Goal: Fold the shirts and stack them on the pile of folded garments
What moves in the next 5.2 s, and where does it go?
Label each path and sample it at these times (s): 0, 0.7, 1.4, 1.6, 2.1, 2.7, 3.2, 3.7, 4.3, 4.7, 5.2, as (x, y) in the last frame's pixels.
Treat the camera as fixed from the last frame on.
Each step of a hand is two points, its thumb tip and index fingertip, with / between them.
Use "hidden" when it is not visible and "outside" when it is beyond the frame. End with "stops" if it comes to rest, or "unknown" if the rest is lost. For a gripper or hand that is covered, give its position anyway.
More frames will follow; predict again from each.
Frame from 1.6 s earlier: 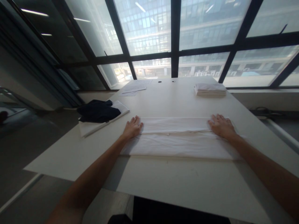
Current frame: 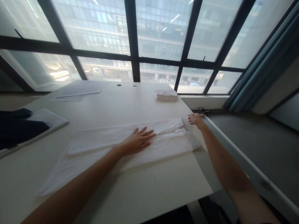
white shirt: (128, 144) (130, 143) (118, 148) (115, 149) (108, 151) (111, 152) (114, 151) (116, 150) (118, 149) (117, 149) (119, 148)
left hand: (150, 143)/(156, 134) (153, 143)/(158, 135) (154, 143)/(160, 136) (153, 138)/(157, 130) (149, 130)/(150, 125) (151, 135)/(151, 126) (148, 134)/(149, 130) (160, 155)/(158, 155) (148, 135)/(149, 129) (147, 140)/(148, 138) (146, 150)/(145, 151)
right hand: (186, 115)/(186, 118) (180, 122)/(183, 125) (172, 114)/(172, 117) (162, 117)/(163, 118) (155, 133)/(152, 128) (176, 153)/(161, 143) (161, 133)/(159, 126) (153, 131)/(152, 124) (154, 132)/(152, 125) (146, 162)/(149, 155) (149, 146)/(148, 146)

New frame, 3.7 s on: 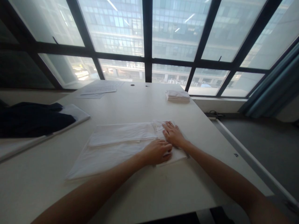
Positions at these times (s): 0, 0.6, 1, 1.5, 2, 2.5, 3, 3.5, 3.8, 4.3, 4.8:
left hand: (171, 156)/(170, 154) (159, 134)/(160, 129) (159, 139)/(159, 137) (158, 148)/(157, 150) (161, 142)/(158, 145) (163, 136)/(160, 135) (160, 138)/(163, 133) (161, 141)/(163, 133) stops
right hand: (164, 130)/(163, 124) (166, 132)/(164, 125) (158, 160)/(160, 154) (161, 145)/(159, 144) (161, 145)/(158, 143) (156, 155)/(153, 151) (159, 161)/(151, 162) (168, 144)/(170, 133) (172, 134)/(175, 126) (172, 121)/(173, 118) (163, 133)/(163, 126)

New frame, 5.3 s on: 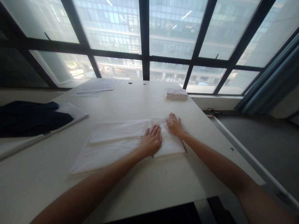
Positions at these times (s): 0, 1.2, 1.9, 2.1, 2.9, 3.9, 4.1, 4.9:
white shirt: (132, 141) (135, 140) (133, 140) (133, 140) (135, 141) (135, 141) (135, 141) (140, 142)
left hand: (160, 137)/(161, 129) (152, 123)/(154, 117) (155, 120)/(156, 114) (164, 126)/(165, 121) (160, 126)/(160, 121) (158, 126)/(156, 120) (152, 129)/(148, 122) (89, 139)/(89, 137)
right hand: (168, 120)/(169, 116) (168, 139)/(166, 130) (167, 140)/(164, 130) (167, 140)/(164, 130) (165, 125)/(165, 119) (160, 129)/(159, 124) stops

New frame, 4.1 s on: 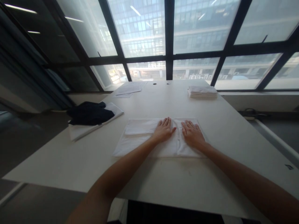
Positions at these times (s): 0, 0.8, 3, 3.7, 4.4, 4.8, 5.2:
white shirt: (161, 138) (163, 138) hidden (181, 138) (177, 138) stops
left hand: (175, 127)/(171, 120) (124, 131)/(124, 129) unknown
right hand: (183, 129)/(182, 123) (184, 130)/(182, 124) (146, 166)/(143, 152) (165, 133)/(161, 132) (167, 127)/(162, 121) (165, 128)/(162, 122) (170, 128)/(163, 121)

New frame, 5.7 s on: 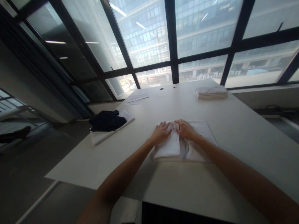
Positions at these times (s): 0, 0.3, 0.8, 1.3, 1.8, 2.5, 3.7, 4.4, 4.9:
left hand: (171, 130)/(169, 123) (172, 134)/(172, 127) (173, 133)/(174, 125) (173, 132)/(174, 125) (171, 139)/(172, 130) (176, 166)/(182, 152) (152, 160)/(158, 154) (175, 163)/(179, 156) (176, 160)/(180, 155)
right hand: (177, 128)/(175, 121) (171, 129)/(168, 129) (157, 154)/(156, 156) (158, 167)/(160, 168) (163, 143)/(161, 143) (172, 130)/(171, 124) (171, 130)/(171, 124) (171, 130)/(171, 124) (174, 125)/(173, 120)

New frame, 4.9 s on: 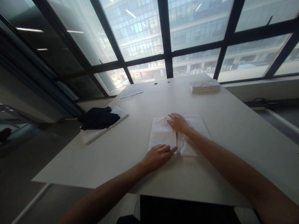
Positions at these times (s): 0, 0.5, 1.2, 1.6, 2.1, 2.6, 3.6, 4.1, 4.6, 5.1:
white shirt: (179, 136) (181, 136) (181, 136) (181, 136) (181, 136) (181, 136) (181, 136) (177, 136) (167, 138) (164, 140)
left hand: (172, 154)/(176, 149) (175, 157)/(179, 152) (165, 146)/(163, 133) (163, 142)/(164, 131) (176, 127)/(175, 119) (176, 129)/(176, 120) (177, 132)/(177, 122) (179, 136)/(177, 126) (182, 154)/(178, 136) (148, 128)/(152, 126)
right hand: (169, 120)/(169, 115) (160, 132)/(159, 123) (162, 132)/(160, 125) (165, 128)/(166, 121) (181, 109)/(176, 104) (180, 151)/(175, 137) (203, 135)/(199, 129) (193, 127)/(185, 120) (174, 124)/(171, 124) (159, 129)/(158, 132)

